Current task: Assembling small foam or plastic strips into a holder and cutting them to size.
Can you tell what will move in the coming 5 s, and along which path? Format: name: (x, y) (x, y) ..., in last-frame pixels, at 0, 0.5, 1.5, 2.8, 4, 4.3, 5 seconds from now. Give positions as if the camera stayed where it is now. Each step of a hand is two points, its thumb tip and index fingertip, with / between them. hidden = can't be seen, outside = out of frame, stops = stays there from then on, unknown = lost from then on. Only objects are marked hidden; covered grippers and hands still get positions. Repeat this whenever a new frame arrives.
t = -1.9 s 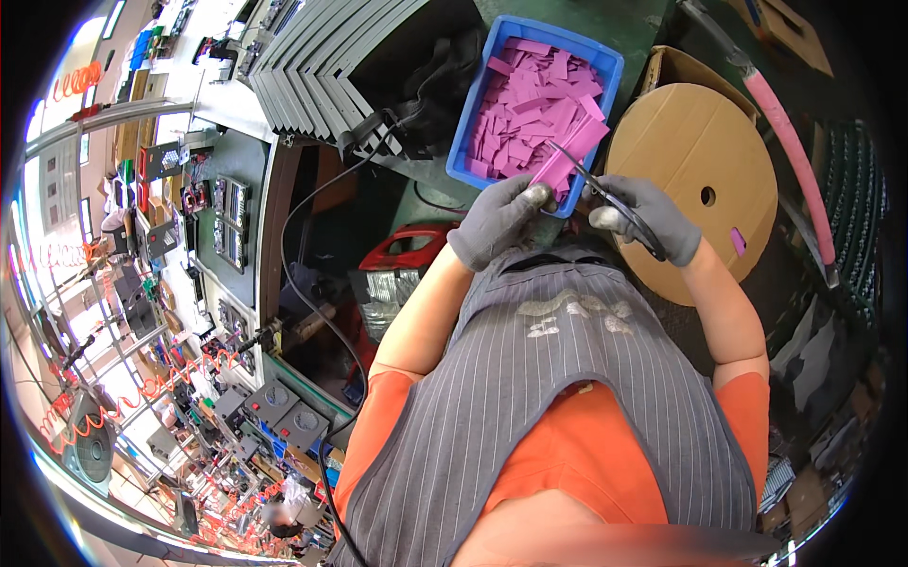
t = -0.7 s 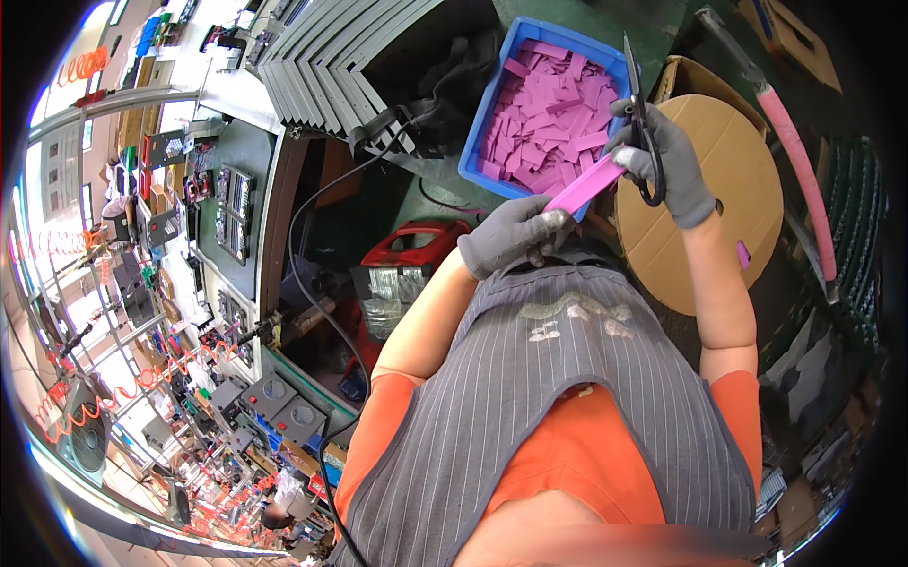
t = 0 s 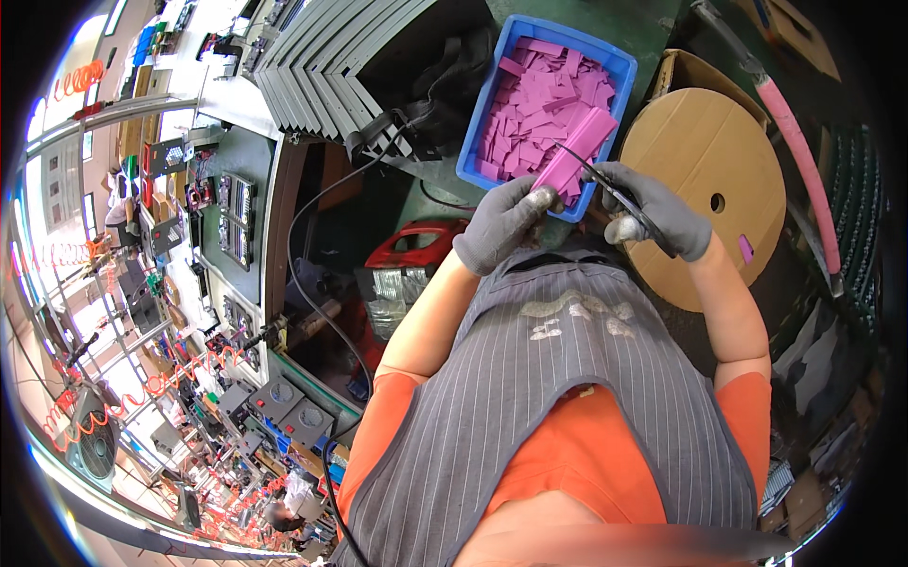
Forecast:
black-handled scissors: (619, 196) (618, 195) (652, 124) (616, 181) (628, 224) (617, 206) (616, 209)
bundle of long pink strips: (569, 157) (573, 167) (581, 186) (559, 168) (559, 160) (566, 166) (558, 162)
right hand: (607, 239)/(596, 178) (604, 224)/(594, 180) (625, 162)/(618, 118) (614, 200)/(609, 202) (625, 266)/(608, 201) (611, 253)/(595, 190) (618, 261)/(587, 183)

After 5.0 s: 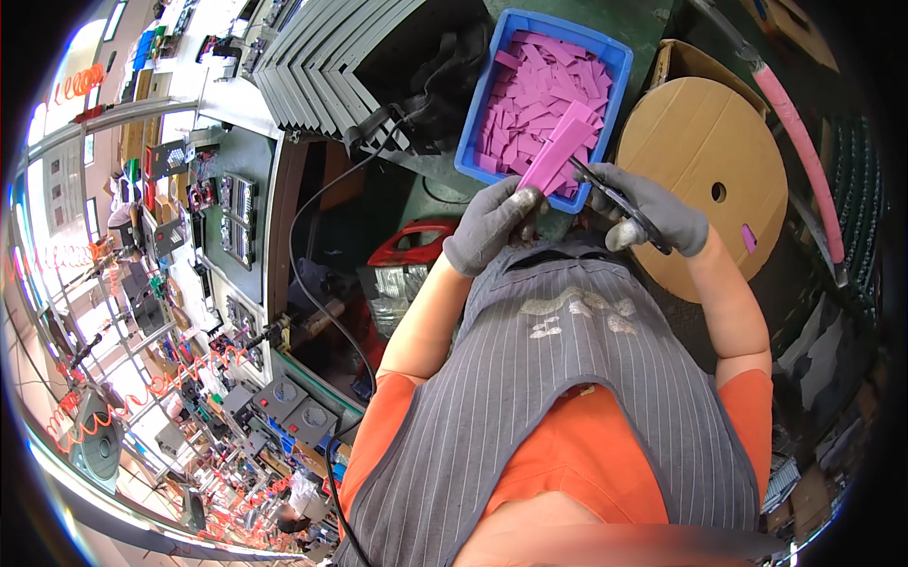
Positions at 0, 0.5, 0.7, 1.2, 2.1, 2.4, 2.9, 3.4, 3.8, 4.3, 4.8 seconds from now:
black-handled scissors: (616, 197) (607, 194) (610, 194) (609, 187) (633, 118) (655, 156) (624, 211) (620, 206) (628, 171) (637, 130) (628, 210)
bundle of long pink strips: (556, 152) (558, 153) (560, 157) (556, 152) (572, 178) (551, 157) (574, 169) (567, 168) (546, 183) (578, 190) (558, 151)
left hand: (534, 188)/(546, 207) (538, 188)/(548, 206) (543, 193)/(551, 208) (540, 180)/(548, 199) (550, 211)/(564, 217) (528, 197)/(540, 217) (552, 204)/(560, 225) (548, 198)/(554, 216) (540, 200)/(545, 218) (563, 215)/(568, 217) (540, 183)/(550, 198)
right hand: (619, 249)/(586, 172) (612, 250)/(586, 177) (613, 245)/(587, 175) (597, 206)/(593, 193) (611, 160)/(602, 113) (652, 192)/(631, 142) (628, 271)/(599, 188) (605, 227)/(599, 202) (616, 198)/(607, 183) (616, 170)/(605, 128) (629, 258)/(607, 188)

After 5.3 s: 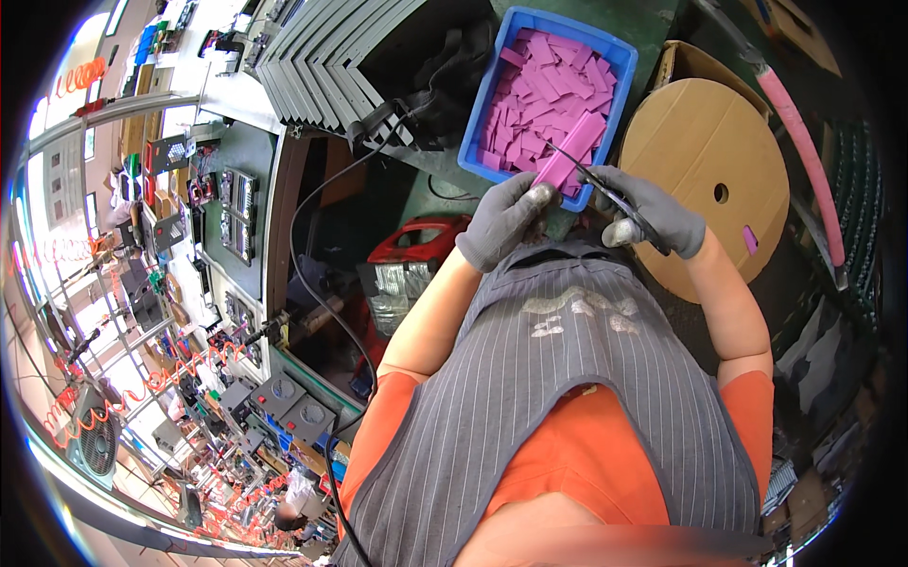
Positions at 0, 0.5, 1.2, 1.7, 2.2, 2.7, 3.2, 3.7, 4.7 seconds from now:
black-handled scissors: (611, 196) (608, 193) (594, 158) (649, 119) (623, 212) (617, 202) (636, 154) (637, 123) (609, 199)
bundle of long pink strips: (567, 156) (565, 155) (570, 198) (571, 161) (573, 160) (573, 161) (545, 180) (580, 181) (566, 159)
left hand: (551, 187)/(558, 201) (552, 181)/(557, 196) (567, 212)/(571, 218) (550, 201)/(560, 218) (551, 196)/(559, 212) (553, 195)/(559, 210) (541, 195)/(545, 213) (560, 206)/(570, 212) (548, 188)/(555, 207)
right hand: (609, 244)/(589, 178) (600, 212)/(594, 192) (591, 195)/(580, 155) (625, 148)/(619, 107) (627, 273)/(600, 188) (607, 227)/(598, 197) (620, 187)/(613, 164) (615, 162)/(607, 114) (605, 252)/(589, 181)

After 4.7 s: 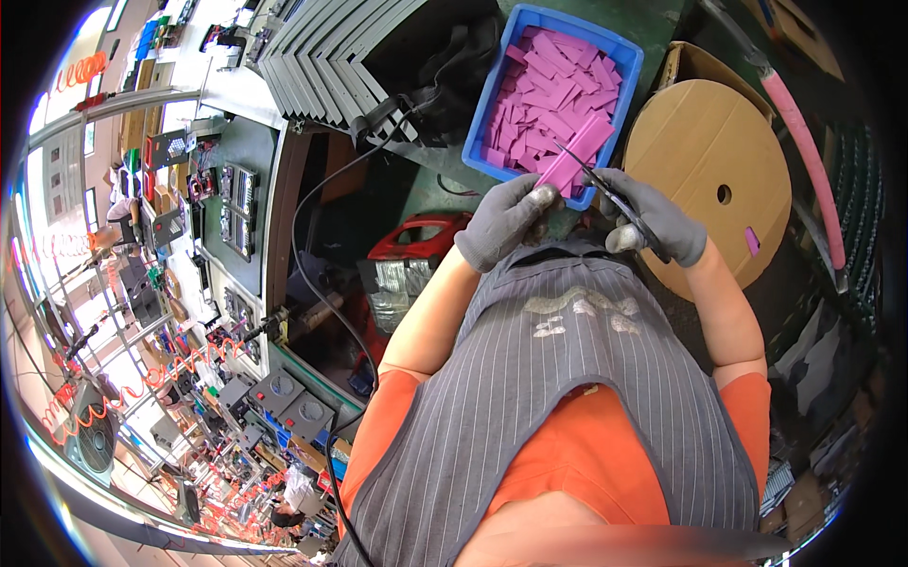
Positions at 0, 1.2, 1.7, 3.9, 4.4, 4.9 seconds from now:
black-handled scissors: (614, 198) (640, 167) (617, 150) (611, 210) (610, 206) (631, 159)
bundle of long pink strips: (572, 157) (549, 175) (569, 202) (573, 163) (575, 160) (556, 188)
left hand: (553, 186)/(560, 205) (547, 188)/(554, 204) (560, 224)/(573, 221) (559, 188)/(563, 206) (558, 183)/(563, 203) (553, 197)/(555, 212)
right hand: (610, 251)/(594, 180) (634, 171)/(622, 167) (593, 197)/(584, 148) (602, 237)/(586, 198) (600, 227)/(587, 202) (613, 189)/(607, 167)

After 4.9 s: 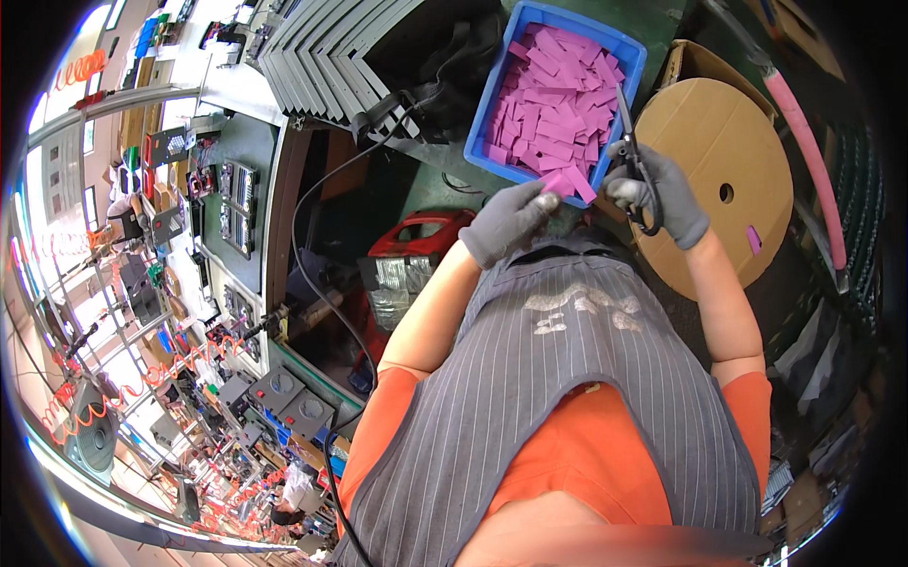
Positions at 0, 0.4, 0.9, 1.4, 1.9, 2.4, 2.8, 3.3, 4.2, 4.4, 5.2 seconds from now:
black-handled scissors: (634, 157) (638, 119) (635, 98) (656, 142) (620, 199) (613, 185) (620, 155) (638, 120) (620, 198) (626, 200) (615, 180)
bundle of long pink strips: (559, 186) (560, 199) (558, 179) (553, 138) (578, 152) (559, 160) (569, 189) (580, 184) (577, 157) (578, 158) (555, 166)
left hand: (557, 195)/(558, 210) (561, 211)/(568, 214) (540, 218)/(570, 200) (539, 174)/(552, 198) (559, 182)/(569, 206) (555, 170)/(560, 192) (565, 200)/(569, 216) (563, 212)/(574, 224) (560, 193)/(565, 207) (559, 194)/(563, 207) (554, 181)/(556, 201)
right hand: (617, 187)/(611, 166) (612, 159)/(603, 115) (600, 151)/(592, 92) (657, 164)/(636, 119) (624, 256)/(596, 177) (602, 200)/(602, 195) (609, 179)/(599, 150) (615, 157)/(608, 109) (627, 250)/(596, 181) (629, 246)/(599, 181) (610, 194)/(607, 196)

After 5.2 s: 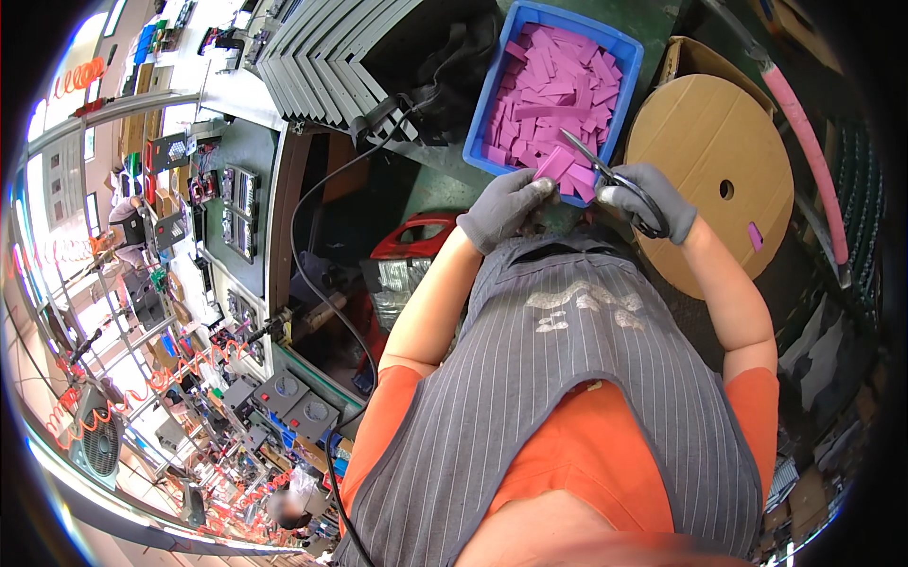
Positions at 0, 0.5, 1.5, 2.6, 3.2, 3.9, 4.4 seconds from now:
black-handled scissors: (614, 179) (596, 154) (628, 214) (630, 197) (622, 179) (637, 131) (634, 217)
bundle of long pink strips: (553, 166) (569, 196) (575, 155) (581, 160) (561, 165) (584, 188) (563, 152)
left hand: (553, 180)/(555, 200) (571, 217)/(577, 220) (541, 195)/(553, 213) (552, 199)/(559, 213) (546, 185)/(552, 202) (566, 211)/(570, 222) (543, 190)/(551, 209)
right hand: (610, 192)/(607, 195) (591, 195)/(582, 148) (645, 282)/(600, 187) (630, 239)/(603, 180) (615, 196)/(609, 194) (617, 172)/(607, 129) (644, 279)/(617, 194)

